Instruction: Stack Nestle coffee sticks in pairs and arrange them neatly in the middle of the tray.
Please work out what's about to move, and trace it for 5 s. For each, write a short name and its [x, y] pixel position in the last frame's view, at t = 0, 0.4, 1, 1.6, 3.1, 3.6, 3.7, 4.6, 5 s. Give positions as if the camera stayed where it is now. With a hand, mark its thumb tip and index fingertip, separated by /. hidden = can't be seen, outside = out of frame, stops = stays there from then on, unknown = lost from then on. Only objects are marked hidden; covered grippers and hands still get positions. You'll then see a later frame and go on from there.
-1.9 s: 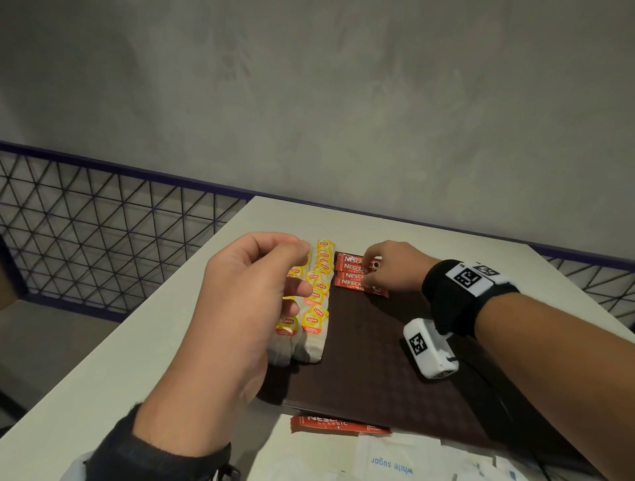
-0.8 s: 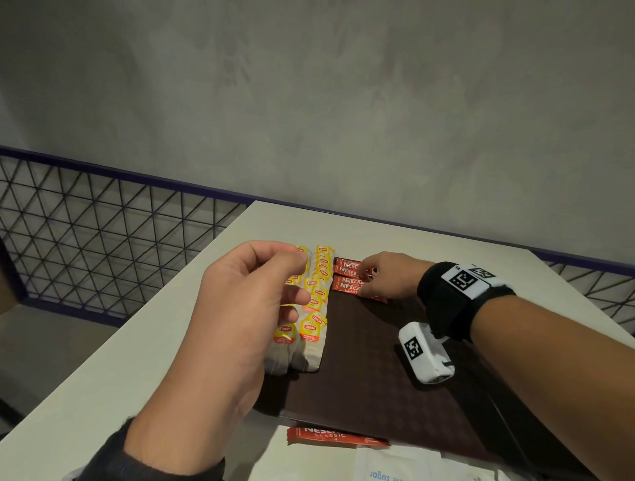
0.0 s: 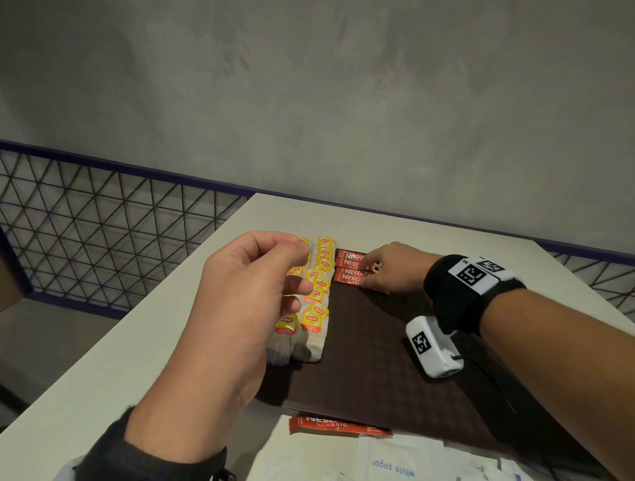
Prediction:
pair of red Nescafe sticks: [339, 427] [339, 427] [339, 427] hidden [403, 380] [483, 362] [480, 360] [486, 376] [484, 362]
left hand: [305, 250]/[308, 251] [304, 250]/[309, 253] [295, 243]/[296, 243] [275, 231]/[273, 230] [387, 269]/[381, 281] [465, 390]/[451, 336] [455, 385]/[441, 326] [460, 387]/[455, 338] [450, 360]/[455, 323]
right hand: [357, 280]/[360, 264] [368, 275]/[366, 258] [370, 278]/[365, 270] [324, 413]/[323, 411] [436, 390]/[436, 374] [495, 365]/[488, 339] [495, 365]/[487, 336] [505, 364]/[502, 325] [519, 351]/[515, 318]

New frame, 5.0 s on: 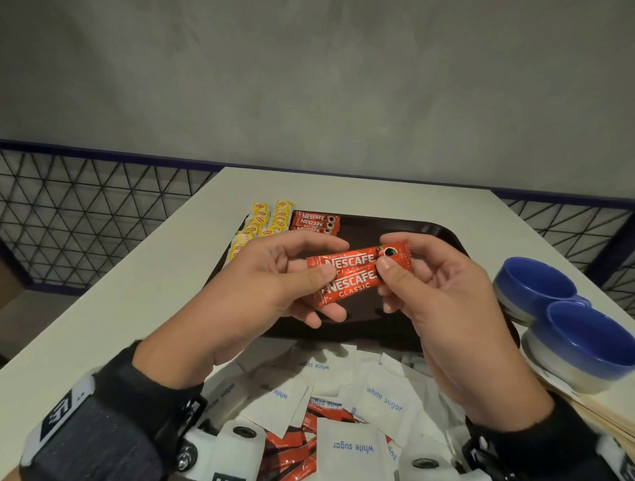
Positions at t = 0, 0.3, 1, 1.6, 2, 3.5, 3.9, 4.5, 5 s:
pair of red Nescafe sticks: [357, 272] [363, 267] [353, 269] [350, 278] [328, 226] [315, 246] [314, 246] stops
left hand: [333, 273]/[346, 248] [333, 257]/[352, 245] [332, 276]/[342, 247] [331, 282]/[339, 251] [281, 228]/[270, 201] [217, 196]/[213, 189] stops
right hand: [385, 261]/[383, 237] [394, 256]/[397, 226] [387, 262]/[390, 239] [366, 277]/[360, 257] [334, 230]/[333, 226] [326, 242]/[316, 234] [318, 238]/[313, 233] [309, 250]/[307, 243] [338, 233]/[331, 232]

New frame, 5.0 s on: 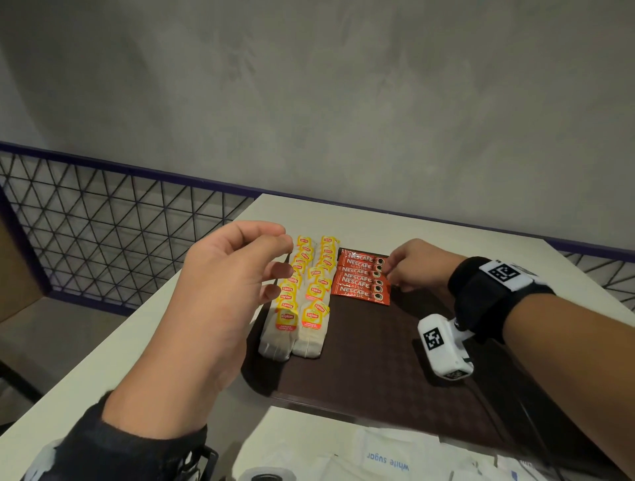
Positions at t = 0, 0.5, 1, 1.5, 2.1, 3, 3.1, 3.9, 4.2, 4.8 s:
pair of red Nescafe sticks: hidden hidden hidden hidden outside [385, 419] [410, 383] [482, 386] [469, 352] [505, 362]
left hand: [293, 243]/[289, 238] [292, 244]/[290, 238] [291, 246]/[289, 239] [295, 245]/[293, 238] [258, 256]/[270, 249] [309, 239]/[307, 241] [371, 265]/[361, 280] [468, 359]/[467, 360] [442, 338]/[430, 329] [470, 358]/[474, 351]
right hand: [392, 279]/[383, 277] [388, 278]/[373, 273] [390, 267]/[383, 264] [392, 266]/[392, 258] outside [381, 433]/[367, 411] [408, 391]/[390, 364] [485, 363]/[449, 383] [490, 360]/[468, 341] [567, 356]/[519, 344]

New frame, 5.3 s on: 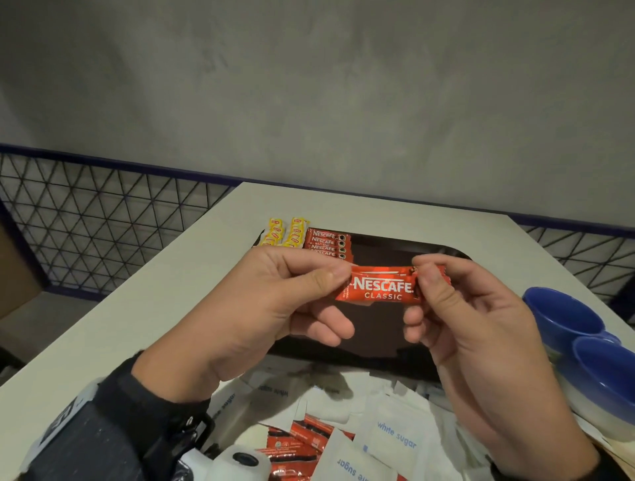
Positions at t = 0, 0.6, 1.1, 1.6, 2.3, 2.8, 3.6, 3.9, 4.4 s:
pair of red Nescafe sticks: [387, 285] [376, 294] [357, 314] [338, 285] [327, 277] [325, 276] [317, 278] stops
left hand: [343, 274]/[365, 281] [359, 303]/[368, 282] [352, 318]/[359, 298] [224, 202]/[227, 198] [223, 194]/[224, 195] [231, 200]/[231, 201] [233, 202]/[236, 200] [232, 200]/[235, 200] [226, 197]/[230, 197]
right hand: [427, 281]/[407, 264] [418, 292]/[413, 256] [367, 329]/[362, 328] [346, 288]/[350, 284] [336, 273]/[329, 266] [329, 273]/[329, 264] [333, 294]/[334, 288] [331, 295]/[328, 289] [333, 293]/[331, 280]

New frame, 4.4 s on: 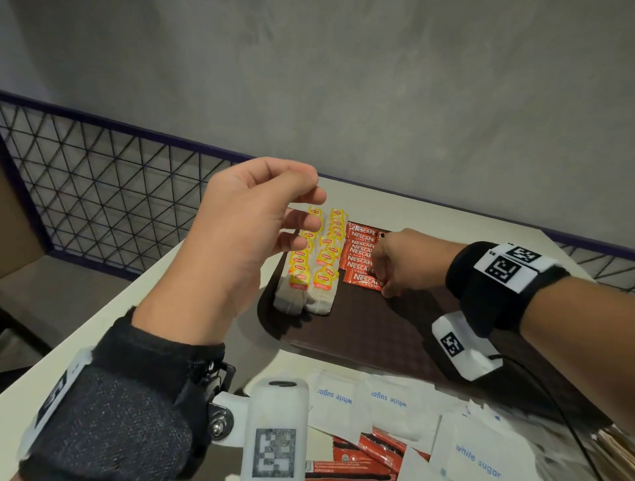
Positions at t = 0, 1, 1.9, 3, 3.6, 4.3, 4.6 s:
pair of red Nescafe sticks: hidden outside [375, 412] [471, 305] [487, 312] [489, 313] [444, 287]
left hand: [312, 178]/[318, 179] [315, 164]/[311, 166] [324, 166]/[323, 171] [441, 289]/[420, 289] [468, 323]/[457, 260] [462, 322]/[463, 284] [440, 297]/[439, 271]
right hand: [380, 293]/[380, 280] outside/[367, 476] [370, 404]/[373, 425] [468, 339]/[461, 298] [512, 330]/[478, 320] [513, 334]/[511, 287] [452, 305]/[445, 298]

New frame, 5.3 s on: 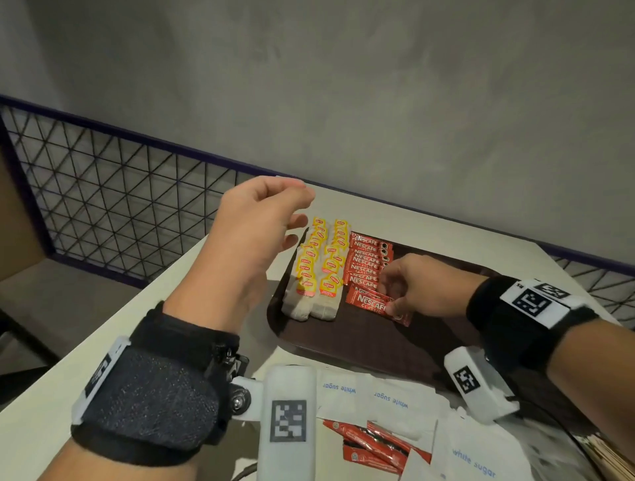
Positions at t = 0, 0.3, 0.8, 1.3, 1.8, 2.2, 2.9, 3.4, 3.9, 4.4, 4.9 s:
pair of red Nescafe sticks: [371, 445] [371, 445] [371, 445] [371, 445] [364, 440] [361, 442] [449, 323] [459, 313] [464, 320] [461, 322] [433, 322]
left hand: [310, 192]/[308, 188] [311, 191]/[311, 188] [318, 197]/[320, 196] [321, 197]/[321, 196] [334, 196]/[329, 196] [341, 197]/[339, 199] [462, 280]/[441, 296] [447, 315]/[444, 285] [463, 333]/[459, 295] [456, 327]/[450, 279] [430, 324]/[436, 279]
right hand: [381, 312]/[381, 299] [380, 307]/[378, 291] [379, 307]/[376, 293] [375, 294]/[375, 286] outside/[401, 455] [365, 454]/[405, 458] [469, 327]/[446, 312] [504, 327]/[492, 306] [506, 335]/[503, 305] [515, 336]/[503, 300] [452, 326]/[456, 331]

